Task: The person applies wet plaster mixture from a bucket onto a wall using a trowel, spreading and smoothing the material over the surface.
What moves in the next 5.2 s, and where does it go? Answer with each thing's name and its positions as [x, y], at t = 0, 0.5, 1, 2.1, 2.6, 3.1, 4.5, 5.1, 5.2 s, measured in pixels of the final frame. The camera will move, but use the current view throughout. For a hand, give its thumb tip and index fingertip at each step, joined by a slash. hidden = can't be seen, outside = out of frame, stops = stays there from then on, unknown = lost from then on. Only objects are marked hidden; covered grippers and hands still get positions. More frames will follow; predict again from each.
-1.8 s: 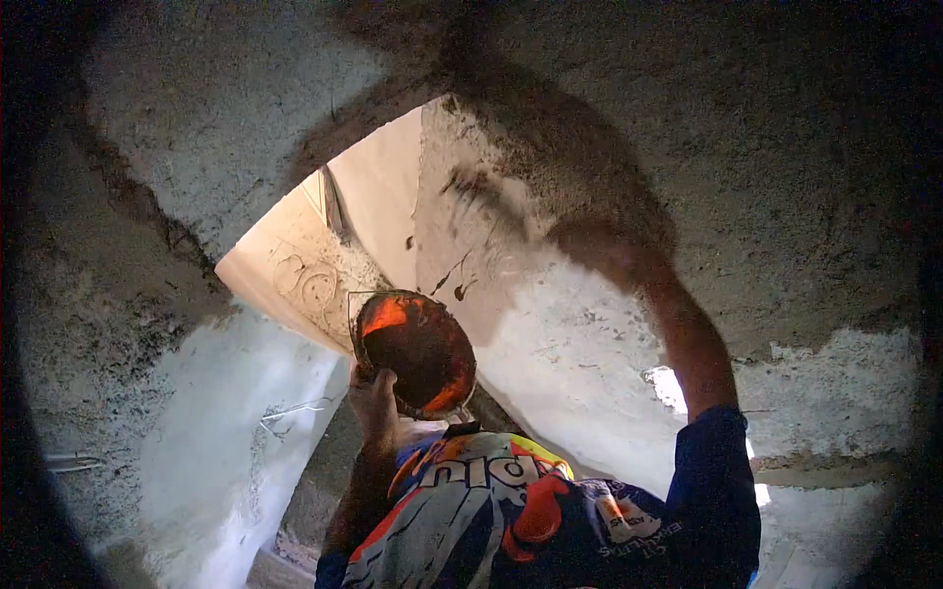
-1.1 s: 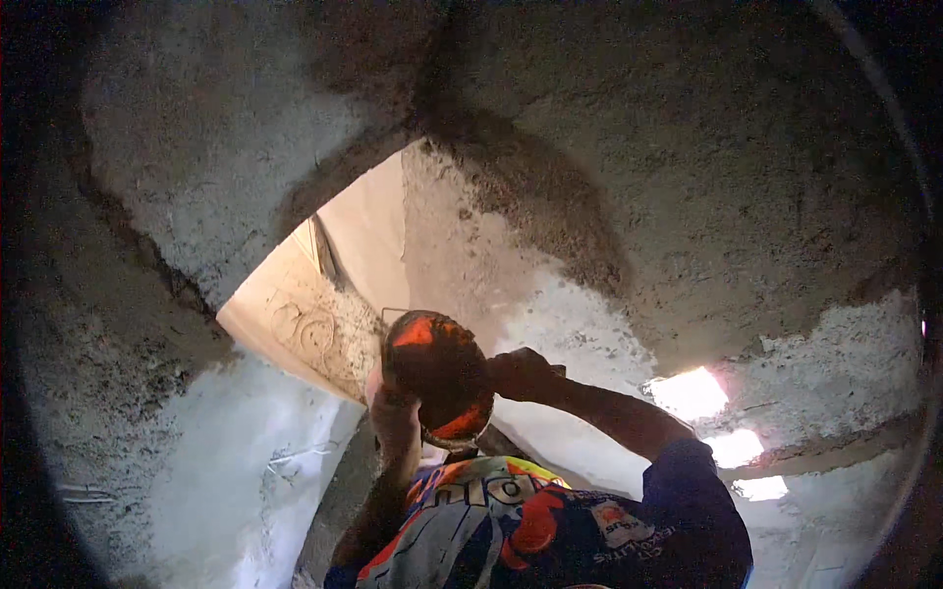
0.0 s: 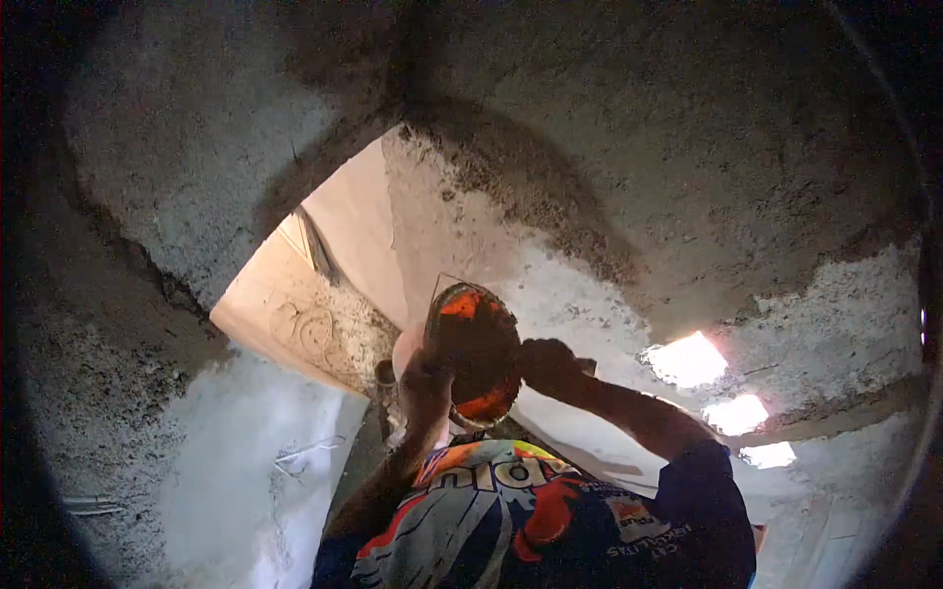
orange plaster bucket: [467, 355] [404, 379] [356, 405] [397, 351] [351, 428] [371, 379] [377, 371] [486, 339] [480, 342]
wooden-handled metal trowel: [498, 358] [439, 302] [718, 183] [427, 367] outside [434, 320] [648, 336] [489, 366] [491, 368]
left hand: [446, 364]/[436, 352] [386, 406]/[369, 389] [343, 419]/[333, 410] [384, 381]/[369, 370] [342, 451]/[334, 455] [351, 411]/[329, 405] [343, 392]/[331, 380] [448, 347]/[435, 342] [443, 350]/[434, 341]
right hand: [524, 365]/[529, 362] [491, 311]/[499, 301] [663, 178]/[672, 178] [460, 372]/[468, 361] outside/[491, 4] [456, 323]/[465, 313] [641, 370]/[639, 358] [498, 396]/[496, 384] [502, 396]/[498, 388]

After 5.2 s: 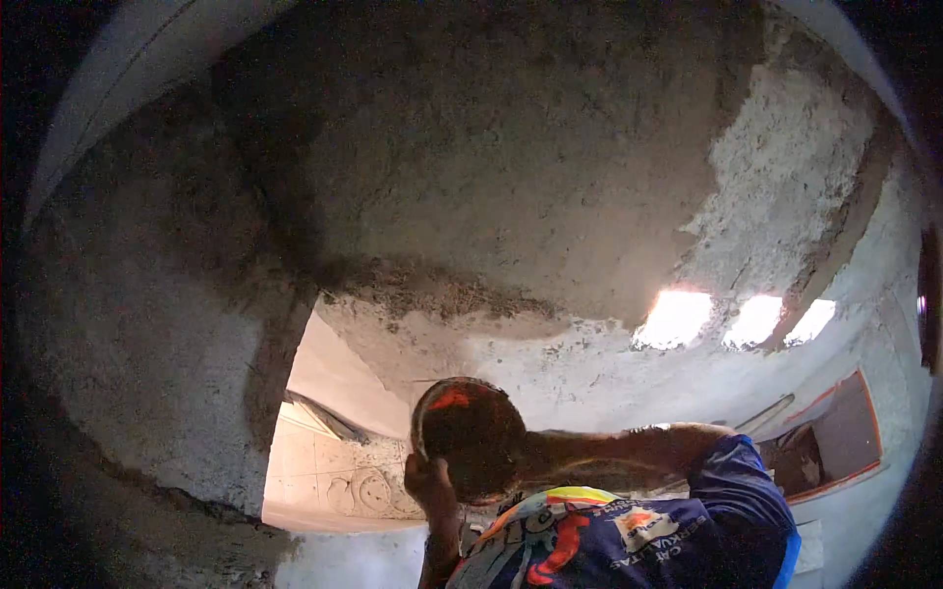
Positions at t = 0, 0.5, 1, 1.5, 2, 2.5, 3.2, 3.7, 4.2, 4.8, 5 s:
orange plaster bucket: [467, 439] [404, 506] [463, 456] [481, 424] [444, 473] [461, 453] [484, 407] [464, 459] [477, 440] [455, 421] [445, 451]
wooden-handled metal trowel: [495, 451] [602, 260] [490, 453] [522, 412] [817, 167] [496, 442] [513, 389] [822, 246] [513, 440] [485, 397] [583, 254]
left hand: [442, 462]/[431, 459] [394, 526]/[383, 524] [440, 467]/[427, 465] [440, 424]/[437, 431] [415, 469]/[409, 474] [439, 451]/[429, 453] [438, 410]/[443, 412] [426, 459]/[425, 462] [466, 438]/[455, 446] [410, 429]/[412, 429] [412, 455]/[407, 460]
right hand: [517, 467]/[512, 462] [591, 252]/[574, 259] [522, 474]/[519, 467] [553, 461]/[542, 449] [722, 126]/[740, 126] [532, 474]/[516, 461] [563, 421]/[533, 439] [713, 207]/[716, 198] [537, 479]/[534, 471] [534, 441]/[520, 448] [578, 314]/[551, 303]

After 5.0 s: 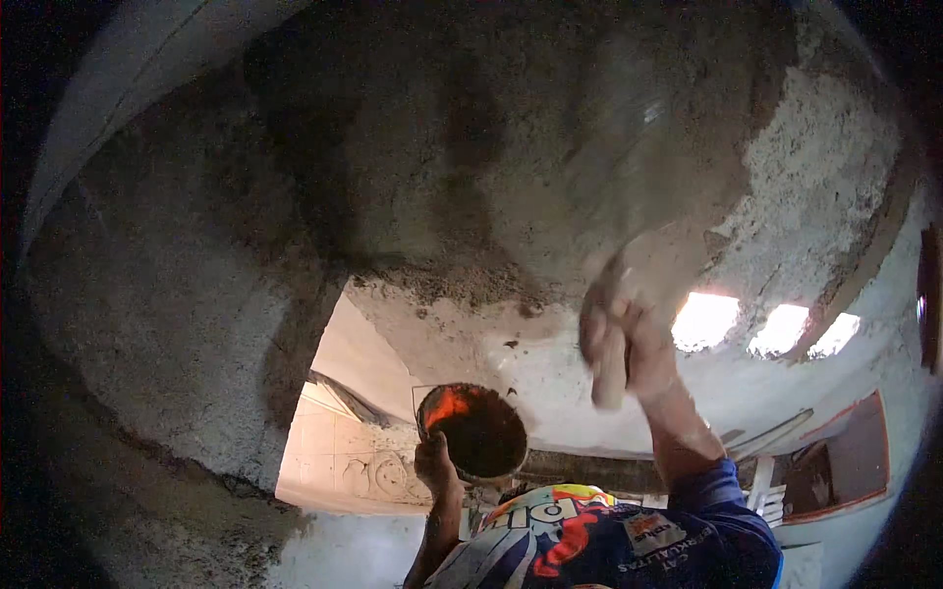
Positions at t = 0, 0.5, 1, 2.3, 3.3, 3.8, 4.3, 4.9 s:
orange plaster bucket: [471, 433] [452, 464] [477, 417] [428, 524] [409, 459] [414, 551] [424, 522] [427, 436]
wooden-handled metal trowel: [626, 243] [463, 372] [510, 458] [429, 406] [413, 445] [371, 21] [430, 431] [462, 470]
left hand: [438, 435]/[432, 439] [421, 467]/[422, 471] [479, 421]/[466, 431] [412, 534]/[407, 537] [389, 488]/[393, 492] [397, 564]/[396, 565] [415, 526]/[409, 530] [430, 454]/[422, 459]
right hand: [618, 302]/[592, 290] [515, 385]/[517, 376] [533, 468]/[526, 467] [454, 427]/[452, 426] [457, 438]/[446, 451] [319, 112]/[334, 94] [474, 440]/[463, 435] [483, 477]/[482, 476]

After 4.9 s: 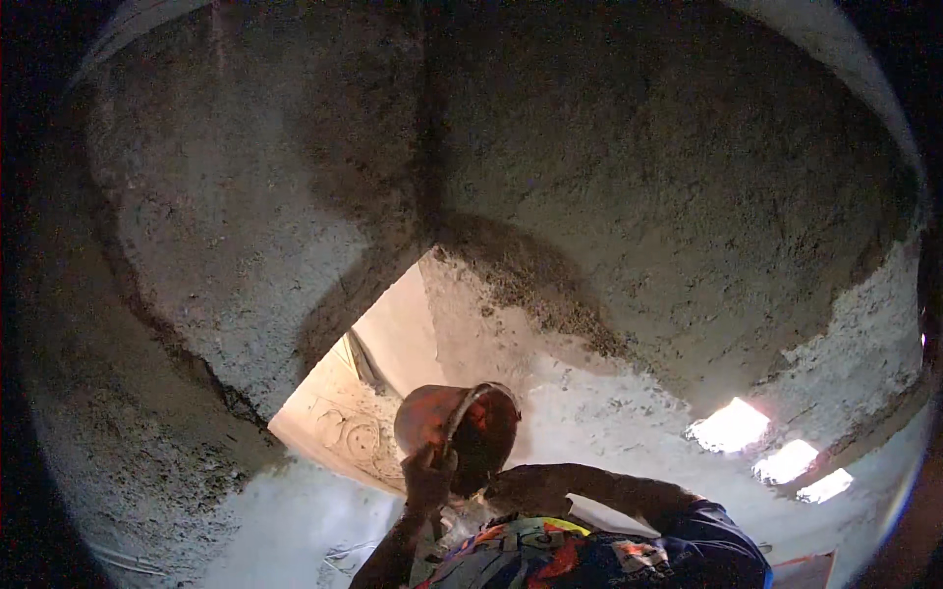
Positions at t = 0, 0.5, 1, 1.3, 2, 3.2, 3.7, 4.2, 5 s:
orange plaster bucket: [458, 434] [429, 462] [413, 486] [443, 473] [484, 420] [513, 433] [514, 437] [521, 422] [461, 478]
wooden-handled metal trowel: [474, 479] [587, 234] [643, 125] [532, 417] [497, 454] [534, 463] [537, 457] [528, 464] [615, 457]
left hand: [453, 453]/[443, 455] [404, 474]/[397, 475] [379, 490]/[377, 492] [414, 478]/[415, 477] [455, 435]/[448, 435] [504, 446]/[492, 443] [503, 447]/[493, 452] [516, 440]/[503, 447] [432, 473]/[431, 474]
right hand: [493, 494]/[489, 491] [585, 304]/[565, 292] [621, 164]/[637, 147] [532, 432]/[529, 432] [527, 489]/[513, 488] [532, 487]/[529, 475] [550, 490]/[549, 477] [550, 498]/[535, 497] [624, 483]/[628, 476]

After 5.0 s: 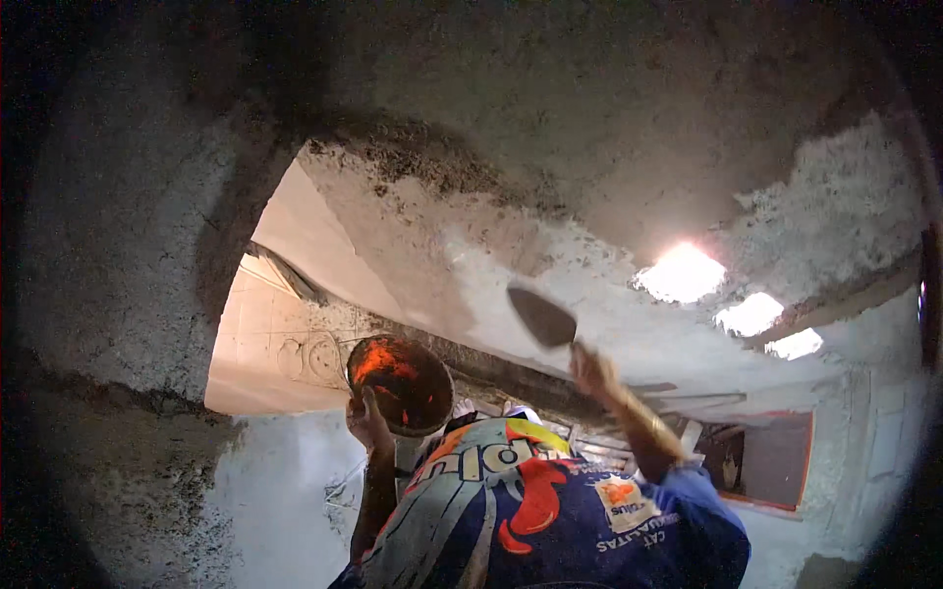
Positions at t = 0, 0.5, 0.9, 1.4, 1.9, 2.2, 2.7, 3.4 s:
orange plaster bucket: [399, 386] [410, 359] [441, 325] [406, 326] [370, 370] [379, 371] [344, 364] [343, 341]
wooden-handled metal trowel: [551, 324] [503, 347] [448, 373] [514, 306] [639, 356] [466, 342] [588, 413] [563, 407]
left hand: [363, 396]/[363, 396] [396, 376]/[386, 381] [413, 343]/[399, 356] [368, 343]/[369, 339] [339, 372]/[337, 372] [352, 383]/[348, 377] [332, 387]/[331, 394] [402, 441]/[398, 448]
right hand: [569, 352]/[571, 342] [530, 392]/[526, 371] [464, 394]/[462, 404] [538, 363]/[512, 371] [581, 310]/[580, 309] [482, 391]/[480, 379] [593, 443]/[599, 442] [570, 439]/[579, 436]

